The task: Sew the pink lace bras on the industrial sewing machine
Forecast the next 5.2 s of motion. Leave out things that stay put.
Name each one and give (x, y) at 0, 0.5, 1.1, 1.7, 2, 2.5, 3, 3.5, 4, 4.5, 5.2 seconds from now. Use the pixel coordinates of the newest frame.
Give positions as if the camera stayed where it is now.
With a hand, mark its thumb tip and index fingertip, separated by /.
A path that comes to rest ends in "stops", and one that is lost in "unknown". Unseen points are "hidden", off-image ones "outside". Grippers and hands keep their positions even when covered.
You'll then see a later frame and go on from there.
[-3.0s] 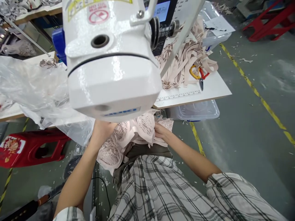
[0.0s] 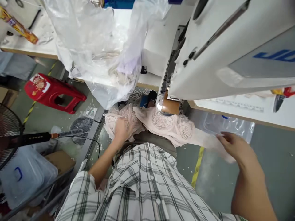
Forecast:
pink lace bra: (173, 128) (179, 121) (179, 121) hidden hidden hidden hidden hidden hidden hidden hidden
pink lace bra: (121, 122) (134, 135) (190, 155) (181, 119) (177, 119) (177, 119) (202, 122) (182, 123) (171, 112) (167, 111) (175, 111)
left hand: (133, 125)/(130, 122) (134, 134)/(129, 140) (181, 134)/(167, 140) (162, 98)/(153, 101) (159, 98)/(149, 100) (159, 97)/(145, 101) (191, 134)/(216, 123) (175, 112)/(160, 115) (162, 93)/(154, 93) (159, 91)/(152, 91) (158, 91)/(155, 93)
right hand: (213, 132)/(215, 132) (136, 150)/(137, 142) (191, 155)/(187, 132) (186, 97)/(188, 109) (183, 107)/(173, 104) (181, 129)/(174, 132) (212, 141)/(200, 147) (191, 116)/(197, 127) unknown

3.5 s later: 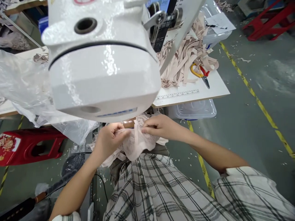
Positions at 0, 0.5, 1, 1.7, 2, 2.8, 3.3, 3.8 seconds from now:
pink lace bra: (137, 139) (132, 130) (129, 131) (135, 126) (149, 127) (134, 136) (135, 133) (135, 131)
left hand: (130, 131)/(121, 139) (117, 118)/(111, 121) (114, 118)/(109, 120) (113, 118)/(112, 121) (126, 140)/(125, 131) (115, 122)/(114, 127) (130, 144)/(116, 126) (127, 149)/(127, 139)

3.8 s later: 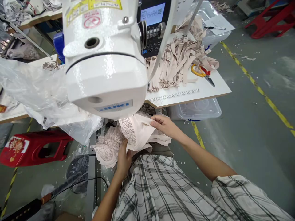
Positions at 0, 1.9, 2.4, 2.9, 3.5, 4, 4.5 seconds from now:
pink lace bra: (137, 131) (150, 124) (150, 124) (150, 124) hidden hidden hidden
pink lace bra: hidden (112, 146) (134, 171) (155, 163) (138, 134) (138, 132) (139, 132)
pile of pink straps: (179, 63) (164, 61) (170, 59) stops
left hand: (130, 148)/(129, 139) (105, 150)/(106, 157) (128, 169)/(121, 181) (140, 145)/(137, 150) (126, 125)/(120, 135) (120, 122)/(112, 130) (120, 121)/(115, 132)
right hand: (148, 122)/(151, 126) (158, 57)/(165, 44) unknown

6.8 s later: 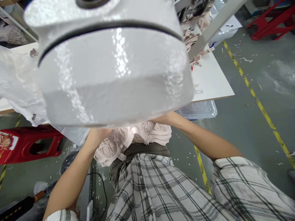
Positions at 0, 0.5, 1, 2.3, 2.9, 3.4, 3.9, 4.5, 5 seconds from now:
pink lace bra: (133, 131) (132, 131) (134, 128) (136, 135) (137, 130) (138, 130) (149, 130) (151, 130) (154, 127)
left hand: (117, 120)/(112, 120) (114, 120)/(111, 117) (119, 117)/(114, 118) (119, 119)/(115, 121) (147, 150)/(131, 133) (116, 141)/(118, 133) (122, 143)/(121, 137) (101, 155)/(101, 163) (110, 161)/(111, 164)
right hand: (135, 119)/(137, 114) (140, 117)/(138, 105) (151, 122)/(147, 119) (132, 119)/(141, 122) (148, 123)/(155, 128) (155, 124)/(159, 130) (169, 121)/(171, 113) (134, 142)/(133, 128) (121, 161)/(114, 141)

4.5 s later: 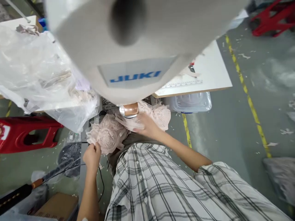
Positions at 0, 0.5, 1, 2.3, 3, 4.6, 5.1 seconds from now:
pink lace bra: (106, 134) (110, 134) (163, 162) (139, 119) (141, 119) (134, 115) (131, 115)
left hand: (98, 143)/(99, 150) (108, 147)/(109, 150) (142, 135)/(132, 143) (117, 109)/(106, 117) (117, 106)/(104, 116) unknown
right hand: (133, 129)/(132, 115) (119, 148)/(112, 129) (176, 165)/(170, 151) (137, 100)/(135, 101) (149, 126)/(146, 126) (135, 102)/(142, 102) unknown

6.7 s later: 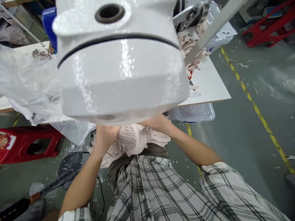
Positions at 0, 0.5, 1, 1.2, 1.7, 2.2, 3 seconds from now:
pink lace bra: (131, 137) (133, 136) (140, 130) (141, 131) (166, 130) (152, 131) (143, 138)
stack of pink lace bras: (112, 152) (112, 152) (112, 152) (112, 152) (112, 152) (108, 161) (104, 159)
left hand: (122, 122)/(112, 133) (117, 123)/(115, 123) (137, 146)/(128, 135) (132, 146)/(128, 137) (132, 150)/(133, 139) (111, 178)/(99, 158) (99, 167)/(96, 169)
right hand: (130, 121)/(142, 123) (134, 120)/(142, 123) (148, 122)/(156, 128) (153, 123)/(157, 130) (186, 121)/(187, 126) (141, 123)/(141, 117) (138, 130)/(140, 121)

